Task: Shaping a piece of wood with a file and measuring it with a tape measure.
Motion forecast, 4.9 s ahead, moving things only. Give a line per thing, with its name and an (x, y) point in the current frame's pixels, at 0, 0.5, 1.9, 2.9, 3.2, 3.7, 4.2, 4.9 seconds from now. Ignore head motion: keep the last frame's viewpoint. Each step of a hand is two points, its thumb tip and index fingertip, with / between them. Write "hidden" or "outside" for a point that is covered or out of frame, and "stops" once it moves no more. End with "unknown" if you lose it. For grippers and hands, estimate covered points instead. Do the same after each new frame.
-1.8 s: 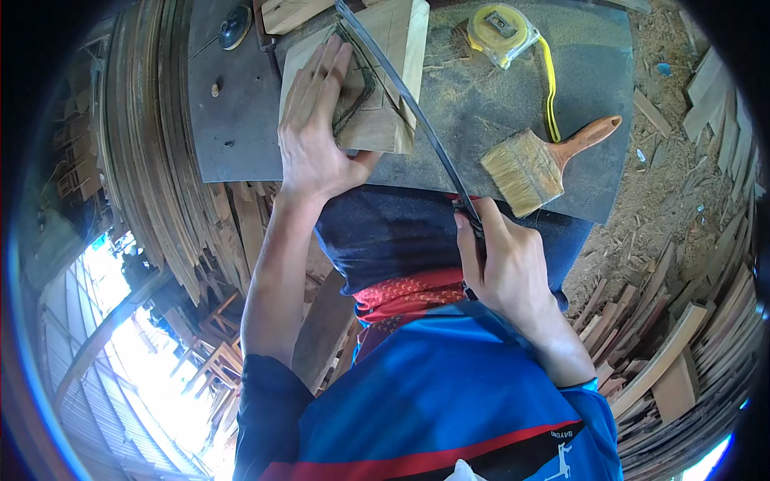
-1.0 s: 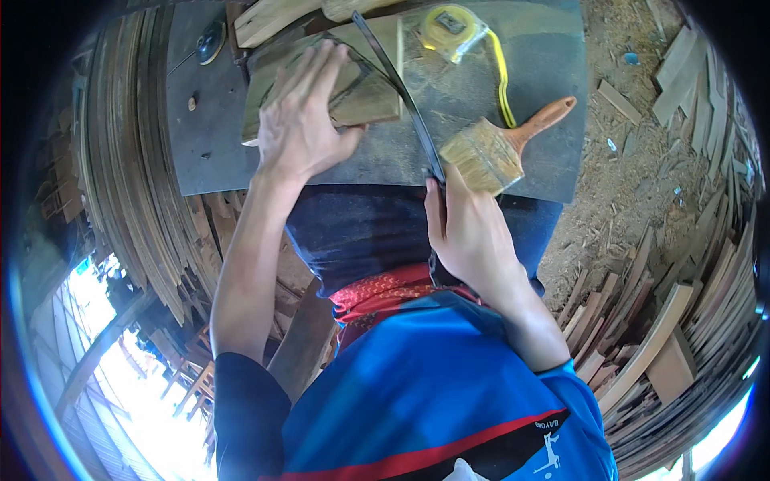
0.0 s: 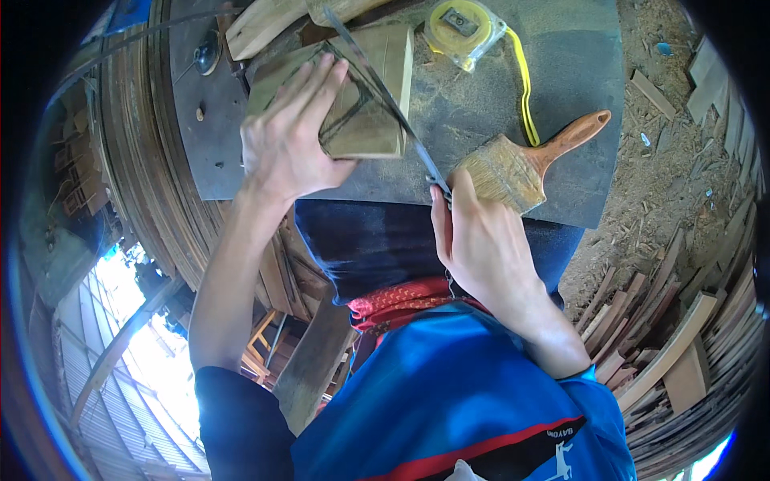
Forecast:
wooden board with drawn outline: (340, 96) (342, 92) (332, 77) (326, 72) (309, 115) (344, 136) (351, 128) (307, 114)
long metal file with cloth-wrapped handle: (407, 130) (403, 119) (403, 119) (561, 182) (534, 151) (529, 153) (510, 112) (390, 102)
left hand: (347, 134)/(341, 61) (347, 141)/(349, 62) (339, 124)/(336, 54) (328, 116)/(317, 47) (336, 152)/(302, 83) (368, 171)/(344, 102) (377, 165)/(355, 101) (342, 148)/(287, 94)
right hand: (433, 193)/(457, 203) (407, 171)/(440, 185) (413, 183)/(442, 190) (542, 286)/(554, 292) (519, 255)/(535, 245) (512, 254)/(532, 240) (497, 209)/(517, 191) (432, 222)/(440, 197)

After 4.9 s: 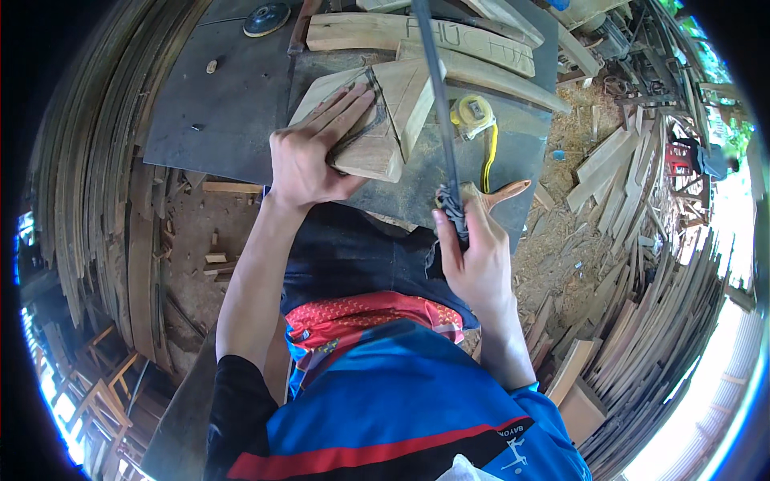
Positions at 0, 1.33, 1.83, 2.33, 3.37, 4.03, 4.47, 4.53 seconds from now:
wooden board with drawn outline: (363, 114) (379, 120) (381, 94) (346, 91) (380, 99) (375, 97) (389, 97) (386, 93)
long metal file with cloth-wrapped handle: (445, 132) (440, 168) (447, 150) (459, 96) (451, 125) (462, 116) (455, 109) (460, 113)
left hand: (368, 152)/(365, 92) (386, 155)/(394, 111) (396, 122)/(381, 93) (412, 89)/(356, 76) (469, 46)/(476, 51) (449, 69)/(424, 50) (462, 55)/(446, 44) (466, 53)/(449, 43)
right hand: (438, 215)/(450, 198) (429, 215)/(423, 229) (442, 164)/(426, 193) (457, 113)/(439, 136) (465, 88)/(463, 105) (462, 92)/(448, 116) (454, 100)/(439, 123) (452, 111)/(436, 133)

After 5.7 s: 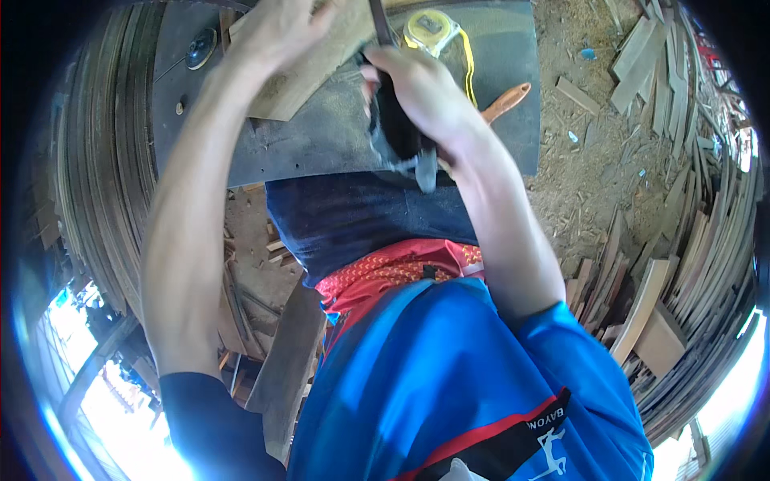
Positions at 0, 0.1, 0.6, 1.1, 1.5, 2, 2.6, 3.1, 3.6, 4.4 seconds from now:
wooden board with drawn outline: (313, 55) (301, 60) (306, 51) (332, 139) (321, 142) (309, 122) (322, 147) (328, 148) (320, 83) (309, 89)
long metal file with cloth-wrapped handle: (384, 34) (373, 27) (520, 125) (402, 140) (354, 158) (351, 131) (387, 144) (389, 146) (385, 89) (359, 89)
left hand: outside outside (364, 26)/(336, 10) (365, 188)/(351, 151) (350, 184)/(314, 153) (330, 161)/(294, 145) (365, 200)/(325, 163) (362, 203)/(330, 158) (344, 103)/(329, 53) (309, 128)/(318, 69)
right hand: (372, 56)/(361, 92) (362, 39)/(358, 70) (497, 194)/(485, 218) (436, 219)/(451, 221) (399, 228)/(418, 225) (372, 216)/(390, 215) (395, 239)/(399, 231) (395, 246)/(405, 240) (381, 119)/(385, 146) (365, 151)/(372, 168)

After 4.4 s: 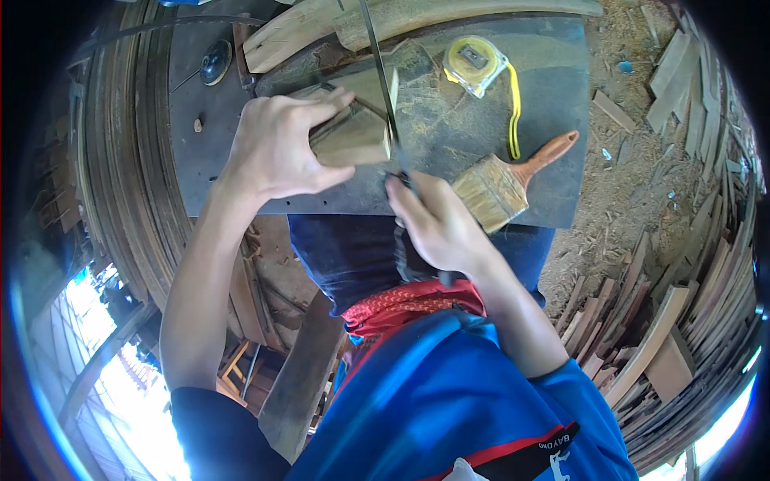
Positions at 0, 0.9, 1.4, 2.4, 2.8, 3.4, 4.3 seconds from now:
wooden board with drawn outline: (337, 118) (327, 117) (333, 123) (352, 126) (356, 136) (359, 151) (350, 147)
long metal file with cloth-wrapped handle: (391, 120) (380, 131) (403, 150) (480, 140) (428, 147) (414, 158) (445, 141)
left hand: (337, 161)/(346, 95) (328, 164)/(342, 96) (337, 169)/(350, 101) (335, 108)/(298, 81) (339, 116)/(308, 87) (340, 118)/(306, 90) (329, 138)/(272, 93)
right hand: (397, 191)/(403, 205) (382, 206)/(378, 220) (405, 216)/(407, 239) (489, 222)/(502, 220) (453, 201)/(469, 199) (447, 213)/(463, 214) (457, 197)/(471, 203)

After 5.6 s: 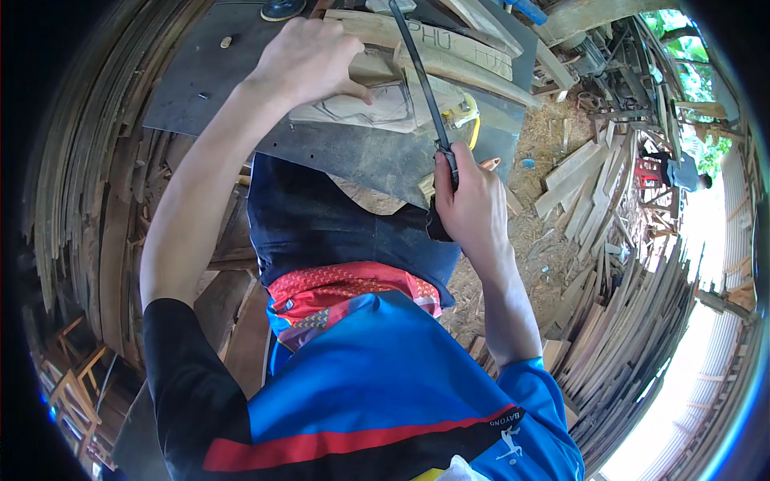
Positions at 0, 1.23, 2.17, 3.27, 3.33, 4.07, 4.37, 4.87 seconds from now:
wooden board with drawn outline: (373, 96) (413, 94) (389, 101) (383, 123) (389, 125) (382, 133) (380, 136) (392, 141)
long metal file with cloth-wrapped handle: (433, 108) (432, 108) (419, 134) (410, 168) (412, 169) (413, 147) (407, 158) (414, 153)
left hand: (365, 103)/(336, 59) (433, 103)/(450, 54) (405, 97)/(391, 42) (391, 114)/(377, 64) (404, 122)/(388, 71) (398, 112)/(393, 60) (401, 108)/(395, 57) (422, 117)/(417, 62)
right hand: (437, 160)/(451, 165) (424, 128)/(435, 134) (416, 152)/(417, 167) (398, 199)/(396, 194) (406, 202)/(398, 198) (399, 175)/(390, 198) (398, 186)/(388, 201) (401, 175)/(387, 194)

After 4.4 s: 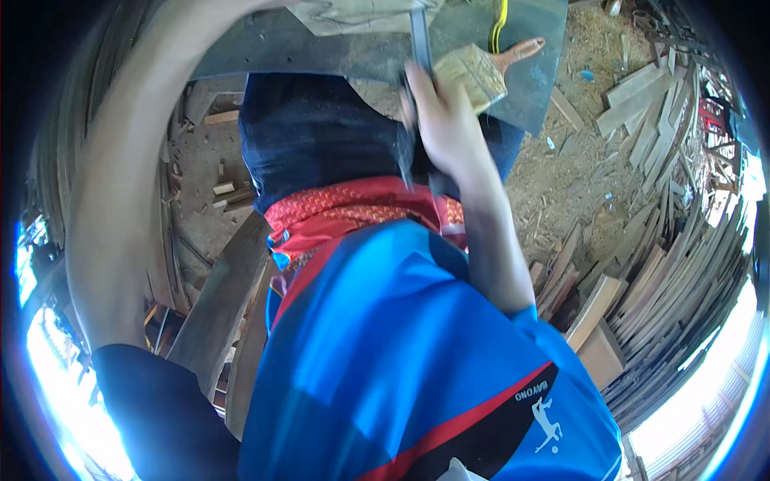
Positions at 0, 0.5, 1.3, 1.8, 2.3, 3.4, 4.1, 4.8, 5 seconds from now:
wooden board with drawn outline: (363, 13) (376, 13) outside outside outside outside outside (233, 16) (263, 65)
long metal file with cloth-wrapped handle: (420, 42) (428, 36) (429, 59) (454, 51) (460, 30) (405, 27) (384, 35) (542, 15) outside
left hand: outside outside outside outside outside outside outside (208, 15)/(204, 31) (237, 66)/(239, 84)
right hand: (410, 75)/(403, 96) (414, 63)/(403, 89) (418, 98)/(409, 122) (454, 81)/(448, 105) (452, 50)/(457, 72) (422, 36)/(433, 72) (378, 31)/(382, 71) (563, 69)/(574, 79) outside

